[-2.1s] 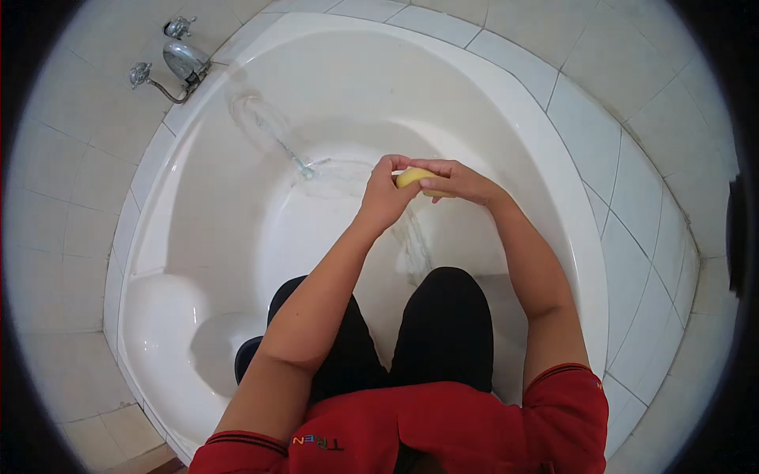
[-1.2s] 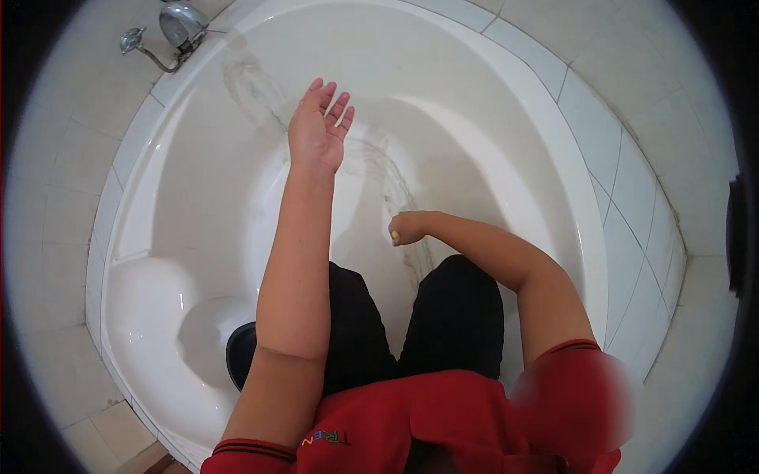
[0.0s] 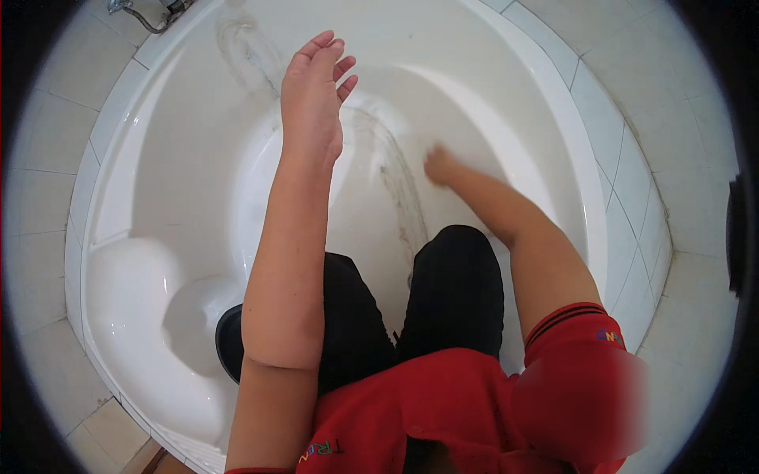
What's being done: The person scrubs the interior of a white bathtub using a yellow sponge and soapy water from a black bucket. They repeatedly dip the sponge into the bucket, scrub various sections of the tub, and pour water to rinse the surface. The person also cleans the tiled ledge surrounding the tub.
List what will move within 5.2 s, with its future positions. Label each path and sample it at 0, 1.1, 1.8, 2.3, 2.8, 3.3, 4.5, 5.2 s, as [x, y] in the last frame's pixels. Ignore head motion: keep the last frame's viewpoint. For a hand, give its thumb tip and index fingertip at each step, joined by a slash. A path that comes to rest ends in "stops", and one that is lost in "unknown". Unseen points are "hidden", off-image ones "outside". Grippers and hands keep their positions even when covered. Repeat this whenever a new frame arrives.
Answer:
yellow sponge: [432, 159] [455, 136] [459, 95] [482, 17] [449, 93] [448, 98] [456, 95] [314, 162]
black bucket with yellow handle: [230, 342] [230, 342] [230, 342] [230, 342] [230, 342] [256, 356] [296, 173] [323, 165]
left hand: [341, 44]/[331, 39] [321, 48]/[320, 41] [352, 53]/[348, 47] [341, 53]/[340, 46] [284, 130]/[270, 104] [245, 308]/[244, 302] [251, 180]/[242, 187] [209, 377]/[174, 380]
right hand: [433, 174]/[430, 167] [471, 154]/[459, 139] [475, 103]/[462, 94] [493, 38]/[487, 20] [458, 98]/[449, 90] [462, 112]/[454, 92] [471, 107]/[460, 87] [329, 162]/[309, 152]

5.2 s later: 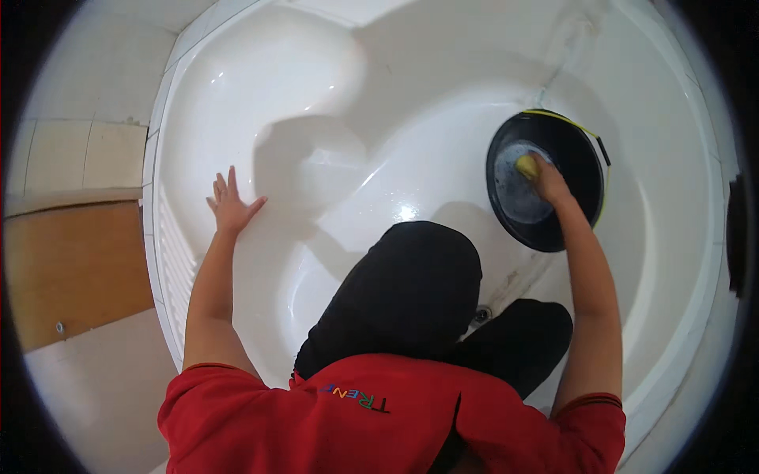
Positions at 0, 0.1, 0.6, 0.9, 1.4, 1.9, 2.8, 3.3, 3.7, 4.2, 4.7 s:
yellow sponge: [527, 167] [521, 182] [543, 179] [557, 154] [526, 166] [346, 166] [363, 177] [421, 177] [398, 201] [446, 159] [487, 211]
right hand: [536, 181]/[531, 157] [518, 188]/[521, 175] [537, 164]/[535, 162] [544, 145]/[541, 154] [535, 144]/[530, 155] [346, 158]/[351, 147] [370, 190]/[368, 186] [422, 196]/[421, 191] [402, 210]/[401, 205] [441, 174]/[443, 171] [470, 222]/[474, 214]

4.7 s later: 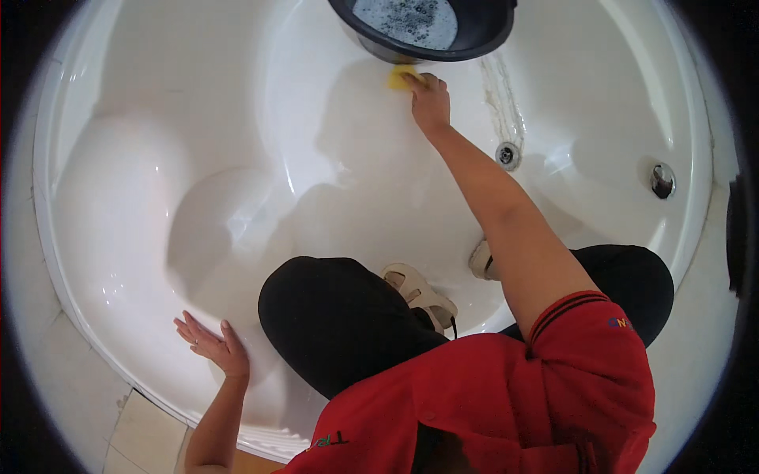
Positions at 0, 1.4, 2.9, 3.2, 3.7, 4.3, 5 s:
yellow sponge: [403, 78] [469, 127] [358, 84] [428, 118] outside [385, 32] [385, 32]
black bucket with yellow handle: [421, 21] [421, 21] [421, 21] [421, 21] [421, 21] [423, 18] [438, 178]
left hand: [223, 318]/[184, 311] [220, 320]/[181, 313] [228, 314]/[186, 308] [229, 315]/[188, 309] [244, 314]/[189, 303] [250, 318]/[192, 307] [401, 266]/[353, 248]
right hand: [403, 103]/[397, 93] [459, 151]/[461, 138] [370, 108]/[362, 97] [436, 139]/[435, 124] [397, 3]/outside [433, 85]/[429, 80] [456, 271]/[441, 251]

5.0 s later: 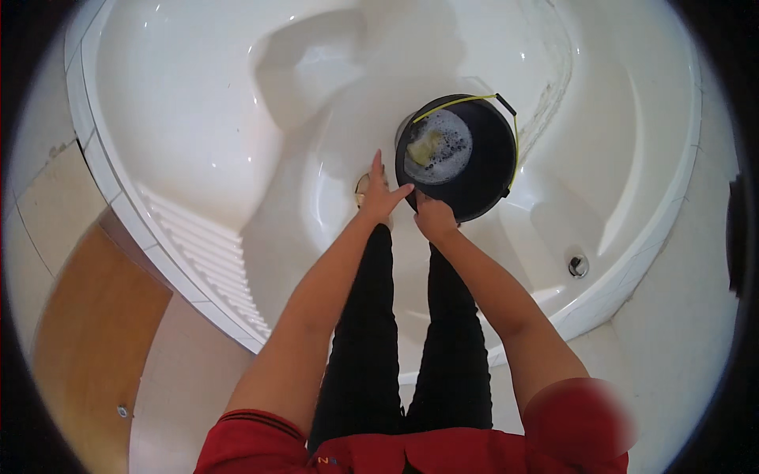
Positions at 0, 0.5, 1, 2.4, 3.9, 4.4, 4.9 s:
yellow sponge: [423, 147] hidden hidden hidden [285, 199] [280, 212] [278, 231]
black bucket with yellow handle: [455, 158] [434, 182] [458, 321] [157, 340] [147, 314] stops
left hand: [408, 184]/[381, 149] [395, 219]/[375, 176] [425, 361]/[391, 327] [213, 378]/[203, 361] [437, 334]/[422, 351] [441, 350]/[422, 364] [439, 348]/[424, 365]
right hand: [421, 215]/[421, 197] [419, 154]/[442, 142] [388, 264]/[392, 239] [139, 319]/[141, 296] [303, 221]/[297, 228] [287, 237]/[285, 242] [283, 251]/[284, 251]

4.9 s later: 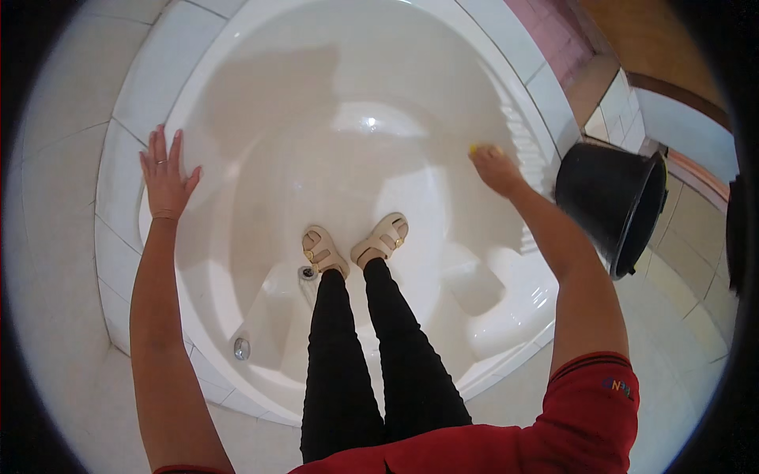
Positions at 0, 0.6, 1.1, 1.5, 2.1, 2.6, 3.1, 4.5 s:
yellow sponge: [477, 152] [419, 57] [290, 58] [204, 230] [244, 168] [275, 157] [308, 111] [469, 122]
right hand: [480, 159]/[473, 146] [437, 65]/[420, 52] [286, 75]/[278, 61] [216, 213]/[204, 205] [244, 192]/[246, 177] [264, 174]/[266, 168] [295, 118]/[296, 117] [468, 140]/[459, 125]

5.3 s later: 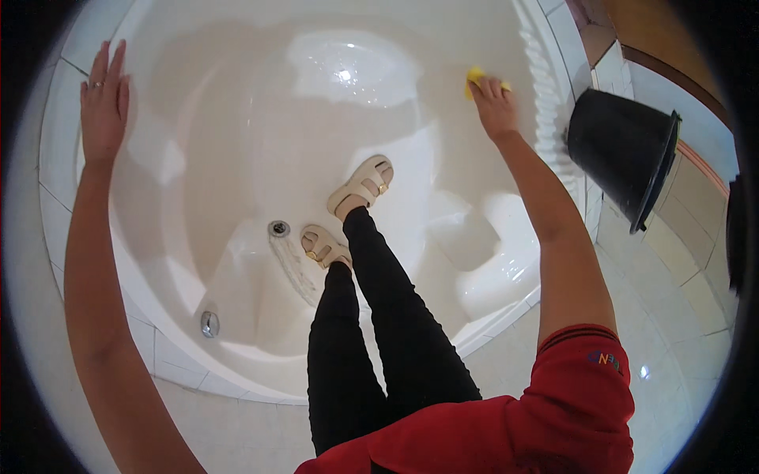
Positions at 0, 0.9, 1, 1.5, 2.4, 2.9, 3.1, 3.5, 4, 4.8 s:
yellow sponge: [484, 83] [484, 159] [475, 155] [418, 50] [438, 145] [433, 98] [387, 22] [386, 46] [300, 59] [251, 91]
left hand: [117, 78]/[121, 46] [187, 234]/[169, 210] [187, 234]/[169, 210] [184, 235]/[164, 210] [184, 233]/[164, 210] [187, 235]/[165, 209] stops
right hand: [477, 108]/[475, 91] [483, 169]/[482, 164] [476, 162]/[474, 157] [427, 65]/[418, 56] [438, 140]/[439, 132] [434, 96]/[432, 89] [392, 33]/[387, 25] [393, 49]/[390, 41] [310, 67]/[310, 63] [260, 105]/[250, 98]

